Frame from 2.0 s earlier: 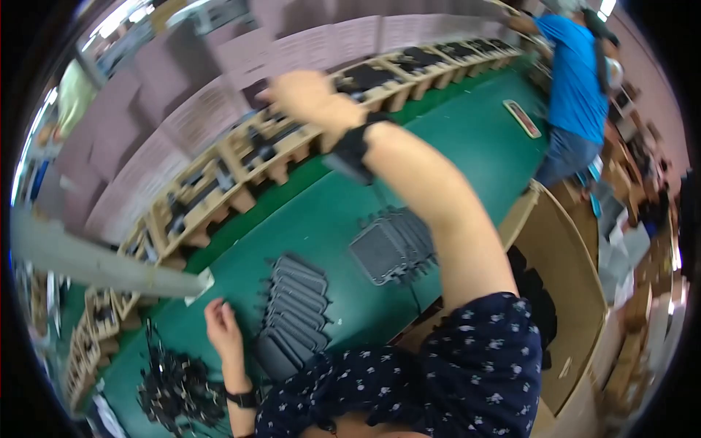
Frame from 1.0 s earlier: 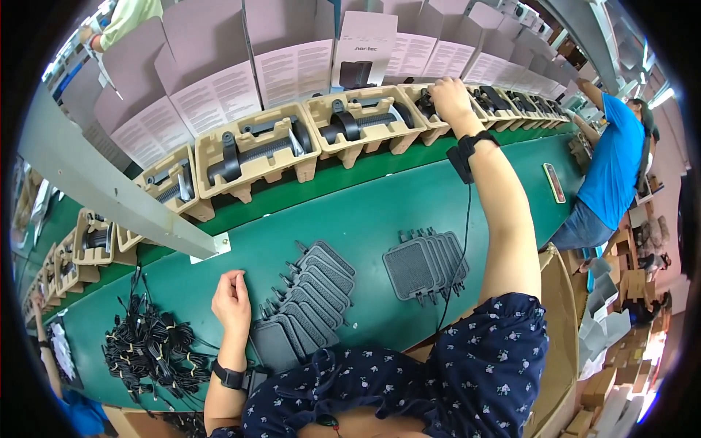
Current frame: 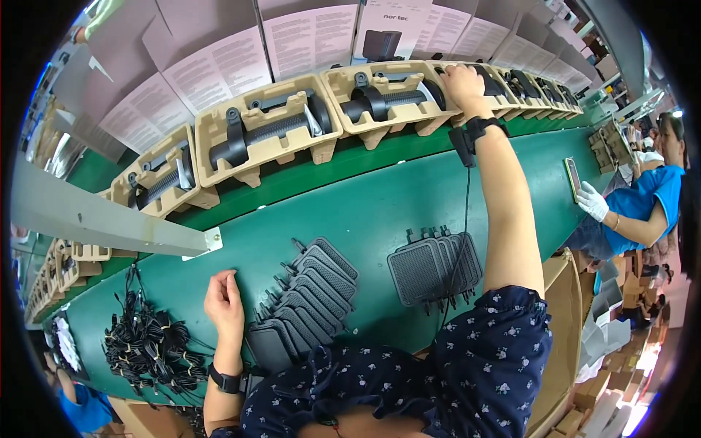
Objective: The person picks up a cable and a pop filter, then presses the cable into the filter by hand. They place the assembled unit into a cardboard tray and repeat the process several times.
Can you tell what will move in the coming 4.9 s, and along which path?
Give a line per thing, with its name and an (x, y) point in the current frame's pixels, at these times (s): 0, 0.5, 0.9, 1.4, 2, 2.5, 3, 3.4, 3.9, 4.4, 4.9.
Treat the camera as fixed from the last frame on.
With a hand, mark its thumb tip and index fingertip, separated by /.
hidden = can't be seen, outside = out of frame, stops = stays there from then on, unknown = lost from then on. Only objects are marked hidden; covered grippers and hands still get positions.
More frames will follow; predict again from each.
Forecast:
black mesh pop filter: (416, 274) (416, 274) (416, 274) (392, 252) (373, 231) (378, 250) (375, 253) (457, 83) (439, 80) (444, 67) (421, 77)
black mesh pop filter: hidden hidden hidden hidden hidden hidden (377, 263) (356, 255) stops
left hand: (231, 277)/(232, 276) (228, 277)/(230, 274) (230, 273)/(232, 271) (237, 268)/(238, 267) (238, 272)/(239, 270) (238, 273)/(239, 271) (240, 273)/(240, 271) (236, 275)/(236, 273) (227, 280)/(227, 279) (219, 281)/(218, 279) (215, 283)/(215, 282)
right hand: (444, 74)/(451, 73) (449, 70)/(452, 66) (436, 112)/(440, 101) (398, 288)/(402, 236) (397, 256)/(392, 242) (392, 250)/(402, 233) (391, 252)/(398, 239) (486, 80)/(483, 71) (450, 62)/(444, 59) (464, 56)/(462, 50) (434, 74)/(432, 68)

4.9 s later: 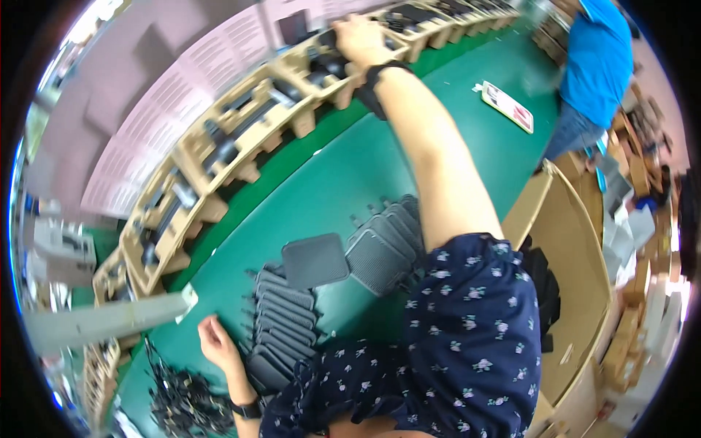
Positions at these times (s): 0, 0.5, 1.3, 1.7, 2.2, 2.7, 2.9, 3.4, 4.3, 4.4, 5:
coiled black USB cable: hidden hidden (199, 375) (195, 362) (160, 336) (206, 323) (212, 186) (355, 25) hidden hidden hidden
left hand: (214, 321)/(214, 319) (220, 314)/(220, 313) (235, 296)/(226, 281) (230, 337)/(223, 321) (188, 351)/(194, 339) (214, 343)/(205, 330) (209, 328)/(204, 322) (210, 330)/(210, 325) (210, 339)/(212, 336) (210, 339)/(211, 336) (210, 333)/(212, 330)
right hand: (342, 31)/(338, 26) (349, 52)/(352, 36) (185, 372)/(195, 350) (189, 364)/(181, 349) (155, 321)/(153, 311) (224, 320)/(187, 310) (229, 184)/(222, 159) (352, 19)/(363, 11) (357, 30)/(365, 26) (359, 29)/(366, 25) (314, 57)/(303, 45)

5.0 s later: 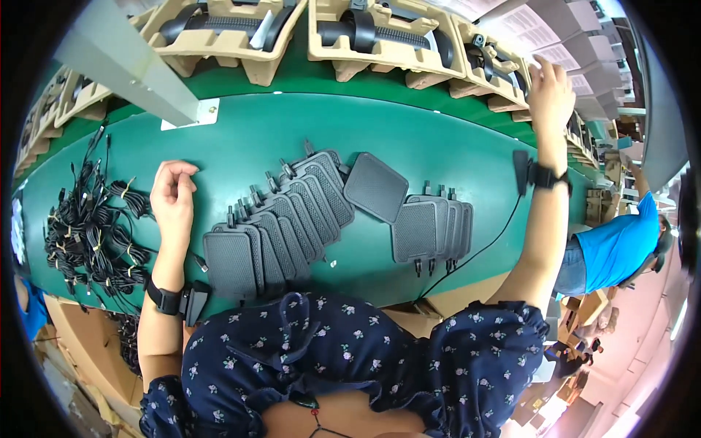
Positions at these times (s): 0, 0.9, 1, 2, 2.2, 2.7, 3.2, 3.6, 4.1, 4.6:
black mesh pop filter: (376, 187) (428, 137) (428, 148) (531, 77) (521, 78) hidden hidden hidden hidden hidden
coiled black USB cable: (131, 197) (131, 197) (131, 197) (131, 197) (131, 197) (131, 197) (122, 167) (131, 128) (388, 82) (544, 83)
left hand: (187, 172)/(193, 171) (200, 162)/(206, 160) (200, 162)/(206, 160) (188, 179)/(194, 179) (192, 177)/(199, 175) (205, 165)/(211, 161) (235, 165)/(233, 155) (173, 154)/(191, 147) (193, 163)/(198, 152) (194, 168)/(200, 163)
right hand: (531, 73)/(534, 59) (466, 141)/(452, 145) (472, 139)/(459, 141) (545, 71)/(550, 63) (531, 87)/(530, 76) (253, 72)/(251, 59) (143, 163)/(143, 145) (159, 100)/(166, 110) (403, 94)/(408, 75) (543, 82)/(552, 87)

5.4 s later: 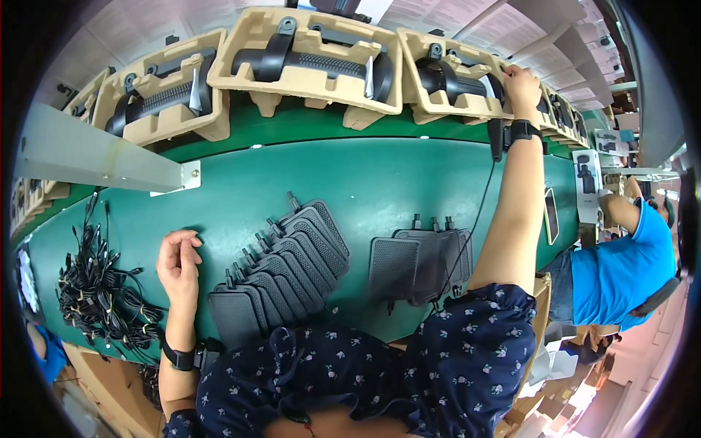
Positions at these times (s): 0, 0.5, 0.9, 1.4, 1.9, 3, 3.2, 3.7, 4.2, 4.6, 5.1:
black mesh pop filter: (392, 268) (392, 268) (392, 268) (395, 260) (534, 97) hidden hidden hidden hidden hidden hidden
coiled black USB cable: (142, 307) (142, 307) (142, 307) (142, 307) (142, 307) (142, 307) (142, 307) (139, 272) (121, 265) (149, 197) (189, 265)
right hand: (506, 73)/(512, 71) (508, 75)/(510, 66) (404, 265)/(425, 221) (406, 276)/(398, 230) (551, 100)/(553, 99) (280, 132)/(279, 116) (156, 284)/(156, 272) (157, 275)/(147, 254) (132, 261)/(132, 244) (184, 168)/(192, 161) (211, 254)/(188, 228)

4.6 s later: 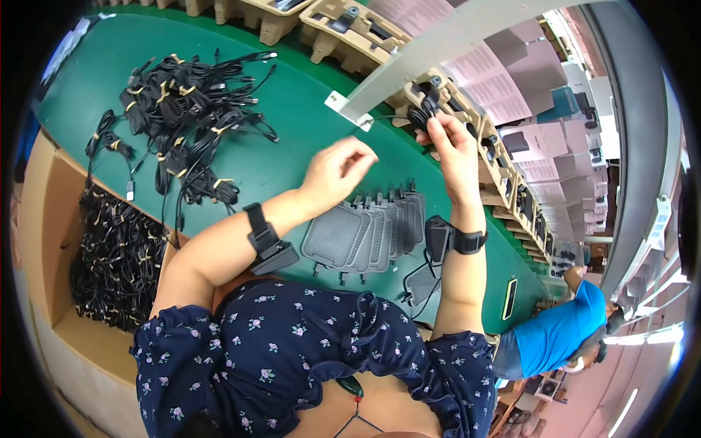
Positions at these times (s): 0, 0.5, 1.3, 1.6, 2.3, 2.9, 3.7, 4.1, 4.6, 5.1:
black mesh pop filter: (442, 255) (442, 255) (442, 255) (442, 255) (442, 255) (442, 255) (438, 256) (538, 194) (531, 196) (522, 192)
coiled black USB cable: (423, 115) (385, 168) (555, 200) (534, 197) hidden hidden hidden hidden hidden hidden
left hand: (376, 164)/(377, 153) (373, 154)/(390, 163) (329, 138)/(332, 139) (322, 138)/(325, 138) (317, 142)/(321, 140) (322, 142)/(326, 140) (328, 138)/(332, 138) (324, 140)/(328, 138) (327, 144)/(330, 143) (337, 146)/(340, 142)
right hand: (430, 122)/(424, 122) (388, 175)/(402, 149) (552, 202)/(559, 203) (537, 198)/(541, 198) (519, 193)/(521, 198) (524, 196)/(528, 191) (438, 251)/(442, 231) (550, 194)/(548, 199) (542, 197)/(542, 199) (528, 197)/(531, 199)

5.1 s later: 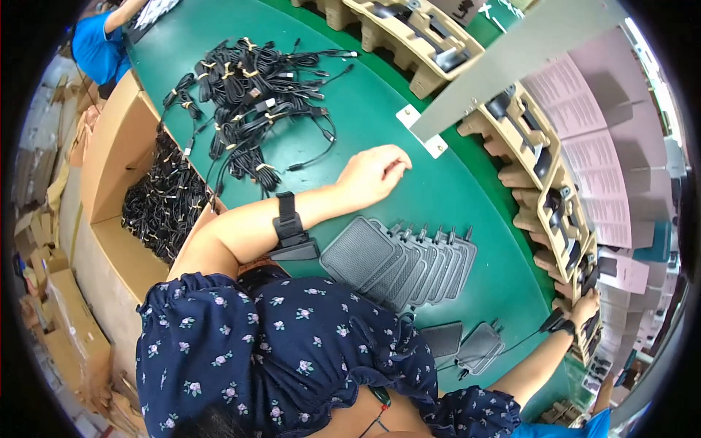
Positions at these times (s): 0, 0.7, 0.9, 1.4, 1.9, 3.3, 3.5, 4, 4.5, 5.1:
coiled black USB cable: hidden hidden (263, 130) (404, 102) (498, 170) (395, 214) (391, 225) (605, 284) (605, 257) hidden
left hand: (402, 166)/(406, 163) (420, 180)/(422, 169) (423, 189)/(419, 180) (436, 175)/(437, 148) (420, 178)/(440, 157) (398, 230)/(404, 226) (400, 234)/(399, 231) (389, 146)/(394, 144) (376, 142)/(378, 145) unknown
right hand: (593, 287)/(595, 290) (305, 102)/(283, 94) (270, 138)/(267, 126) (384, 100)/(387, 95) (491, 153)/(494, 143) (398, 234)/(409, 199) (392, 243)/(405, 205) (599, 285)/(607, 279) (608, 264)/(607, 263) (592, 241)/(594, 242)

